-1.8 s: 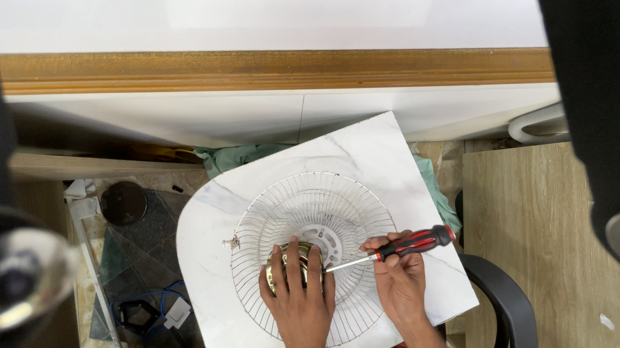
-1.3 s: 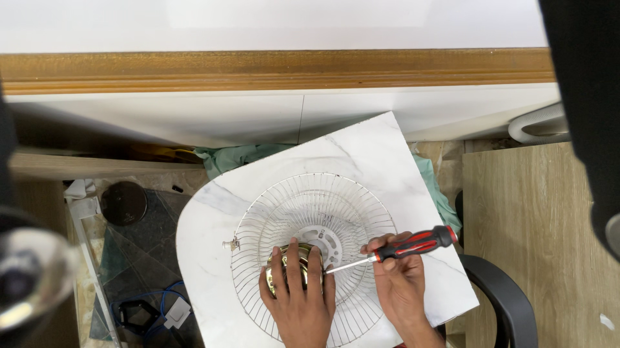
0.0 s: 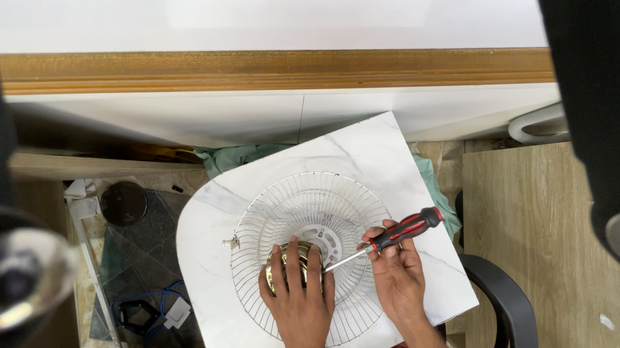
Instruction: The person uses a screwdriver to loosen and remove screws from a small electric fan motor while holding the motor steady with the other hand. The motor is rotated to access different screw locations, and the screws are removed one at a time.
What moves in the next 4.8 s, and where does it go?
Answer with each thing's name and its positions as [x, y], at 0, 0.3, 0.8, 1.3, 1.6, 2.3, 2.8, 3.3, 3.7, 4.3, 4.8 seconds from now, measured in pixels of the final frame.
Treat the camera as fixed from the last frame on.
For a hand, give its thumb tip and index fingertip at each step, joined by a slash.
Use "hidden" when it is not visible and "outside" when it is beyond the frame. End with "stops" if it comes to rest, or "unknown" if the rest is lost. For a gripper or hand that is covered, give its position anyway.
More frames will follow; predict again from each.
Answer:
red and black screwdriver: [391, 237] [400, 250] [398, 248] [401, 250] [392, 241] [402, 254] [401, 252] [399, 250] [391, 237] [396, 245] [398, 245]
right hand: [391, 250]/[385, 228] [390, 254]/[386, 232] [391, 253]/[384, 231] [387, 252]/[387, 235] [389, 249]/[385, 227] [388, 259]/[390, 248] [388, 258]/[390, 246] [387, 254]/[387, 243] [388, 245]/[384, 226] [388, 249]/[387, 234] [388, 253]/[387, 238]

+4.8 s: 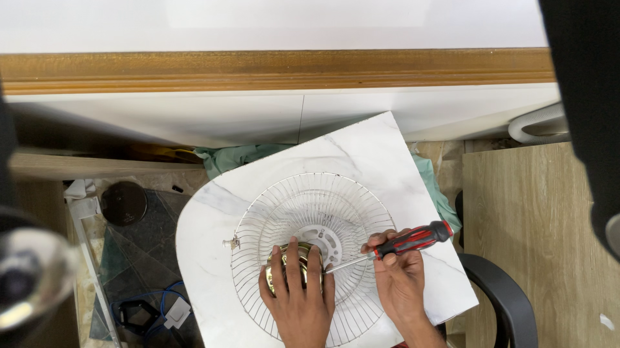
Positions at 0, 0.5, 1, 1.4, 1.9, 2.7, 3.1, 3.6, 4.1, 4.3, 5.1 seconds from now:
red and black screwdriver: [398, 246] [394, 243] [396, 244] [388, 235] [386, 239] [405, 250] [406, 246] [396, 252] [392, 244] [396, 241] [399, 249]
left hand: [326, 270]/[314, 249] [326, 270]/[314, 249] [326, 270]/[314, 249] [327, 270]/[314, 249] [328, 275]/[320, 261] [326, 277]/[282, 253] [330, 277]/[281, 253] [325, 275]/[303, 265] [313, 275]/[308, 266] [324, 274]/[304, 258] [324, 280]/[299, 258]
right hand: [389, 253]/[388, 238] [383, 251]/[383, 232] [386, 251]/[385, 235] [385, 247]/[382, 221] [382, 250]/[375, 230] [410, 247]/[398, 239] [402, 249]/[399, 236] [400, 256]/[385, 245] [395, 242]/[383, 236] [398, 241]/[387, 233] [405, 248]/[397, 234]

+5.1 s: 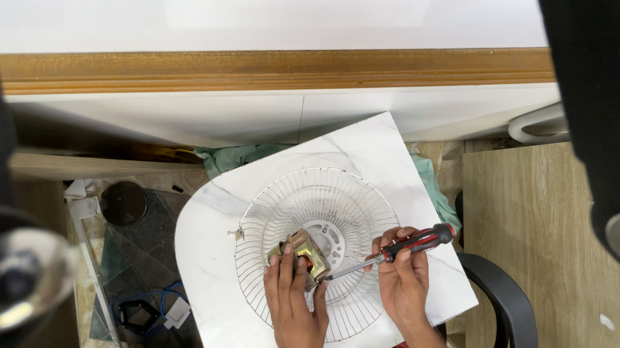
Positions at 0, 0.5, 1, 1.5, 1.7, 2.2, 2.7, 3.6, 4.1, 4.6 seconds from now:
red and black screwdriver: [399, 249] [395, 248] [394, 248] [391, 247] [391, 245] [392, 250] [391, 245] [388, 243] [394, 251] [398, 249]
left hand: [324, 281]/[300, 258] [304, 289]/[304, 261] [299, 290]/[305, 263] [296, 288]/[305, 262] [296, 288]/[304, 262] [295, 291]/[304, 263] [296, 289]/[303, 263] [296, 290]/[303, 262] [297, 288]/[300, 261] [301, 287]/[283, 259]
right hand: [406, 249]/[398, 235] [398, 250]/[393, 237] [396, 248]/[390, 236] [391, 248]/[387, 228] [401, 249]/[387, 223] [406, 255]/[390, 239] [403, 245]/[389, 230] [396, 248]/[386, 230] [388, 254]/[390, 234] [404, 249]/[397, 241]

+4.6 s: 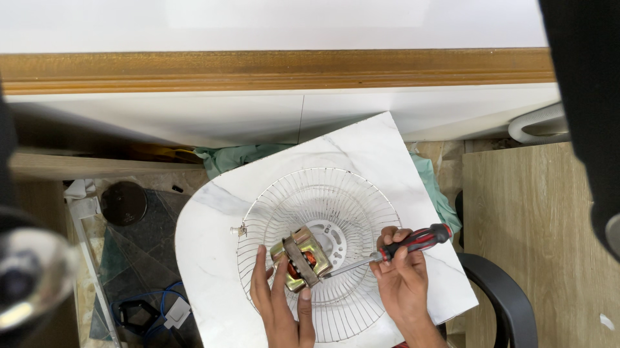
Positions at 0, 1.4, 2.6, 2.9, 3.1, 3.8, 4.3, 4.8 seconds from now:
red and black screwdriver: [397, 248] [397, 246] [407, 247] [407, 246] [402, 243] [380, 250] [375, 239] [373, 240]
brass-coloured fan motor: [300, 260] [316, 257] [306, 276] [306, 275] [307, 274] [297, 273] [294, 271] [299, 270]
left hand: [300, 287]/[283, 258] [326, 288]/[294, 250] [337, 285]/[284, 261] [339, 279]/[281, 262] [338, 278]/[280, 256] [316, 272]/[281, 255] [317, 271]/[293, 249] [313, 265]/[283, 249]
right hand: [403, 248]/[396, 241] [404, 245]/[388, 243] [418, 244]/[399, 238] [409, 244]/[396, 238] [402, 242]/[391, 237] [372, 257]/[366, 240] [371, 243]/[374, 229] [368, 245]/[367, 227]

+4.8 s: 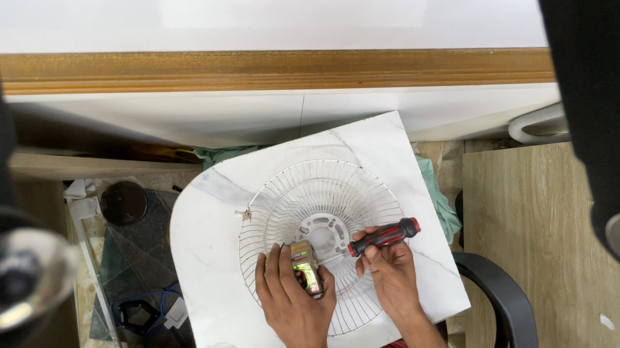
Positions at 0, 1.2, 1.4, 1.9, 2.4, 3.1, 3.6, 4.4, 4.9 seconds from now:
red and black screwdriver: [373, 241] [370, 247] [376, 257] [371, 252] [366, 254] [360, 244] stops
left hand: [313, 265]/[283, 249] [321, 273]/[298, 258] [324, 276]/[299, 269] [320, 274]/[296, 256] [320, 272]/[296, 259] [316, 267]/[293, 251] [318, 264]/[291, 252] [325, 328]/[302, 314] unknown
right hand: [368, 246]/[367, 228] [375, 262]/[373, 234] [371, 261]/[376, 244] [369, 264]/[372, 240] [367, 261]/[373, 238] [360, 256]/[360, 235] [360, 255]/[363, 237] [358, 261]/[360, 241] [358, 256]/[358, 239]

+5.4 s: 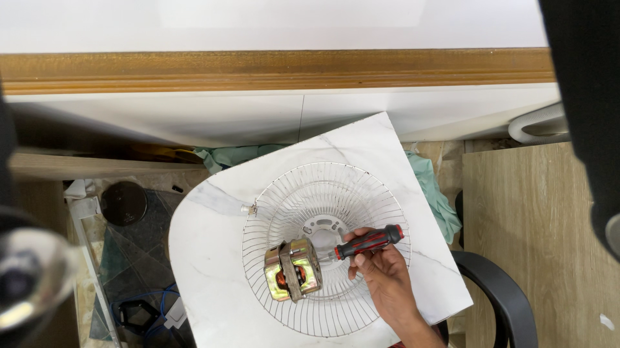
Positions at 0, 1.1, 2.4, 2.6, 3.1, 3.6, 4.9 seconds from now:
red and black screwdriver: [362, 244] [371, 249] [372, 239] [377, 243] [376, 243] [383, 243] [403, 250]
brass-coloured fan motor: [293, 271] [286, 269] [292, 266] [293, 267] [293, 265] [295, 266] [297, 257]
left hand: [323, 330]/[305, 318] [317, 285]/[293, 272] [324, 284]/[260, 275] [323, 284]/[258, 278] [335, 282]/[261, 274] [324, 268]/[267, 266] [320, 277]/[273, 248]
right hand: [359, 258]/[358, 238] [358, 255]/[361, 237] [365, 256]/[366, 235] [368, 246]/[367, 231] [365, 245]/[364, 232] [374, 243]/[375, 238] [415, 251]/[399, 243]

